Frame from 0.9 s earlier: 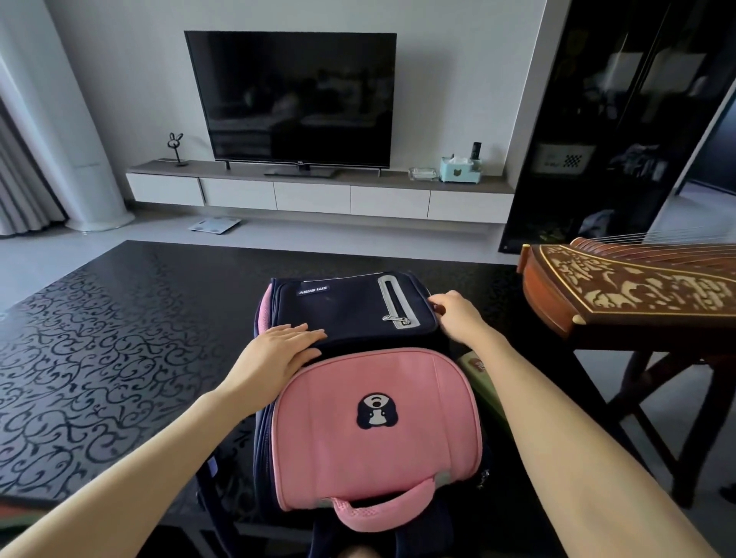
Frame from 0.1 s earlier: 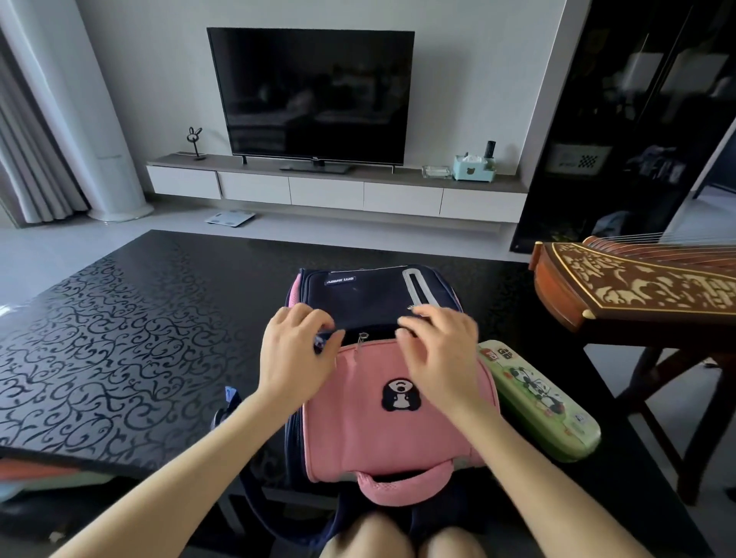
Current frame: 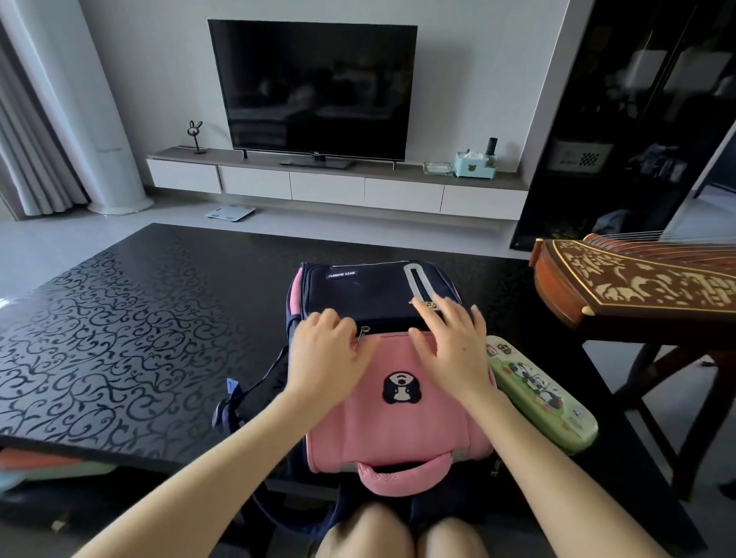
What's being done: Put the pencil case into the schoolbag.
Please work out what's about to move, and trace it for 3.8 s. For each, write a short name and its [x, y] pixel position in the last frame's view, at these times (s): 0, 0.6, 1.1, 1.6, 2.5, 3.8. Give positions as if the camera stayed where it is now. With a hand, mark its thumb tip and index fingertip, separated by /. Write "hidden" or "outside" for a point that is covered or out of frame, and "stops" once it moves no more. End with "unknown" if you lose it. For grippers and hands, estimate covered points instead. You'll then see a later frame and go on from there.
green cartoon pencil case: [541, 392] [541, 392] [526, 385] [529, 367] [387, 316] [421, 322]
left hand: [369, 334]/[344, 346] [282, 328]/[283, 332] [359, 347]/[357, 319] [358, 292]/[357, 294] [362, 273]/[359, 278] [433, 306]/[432, 304]
right hand: [415, 325]/[415, 305] [415, 363]/[416, 346] [508, 364]/[524, 356] [521, 405]/[550, 365] [413, 334]/[427, 297] [433, 314]/[448, 301]

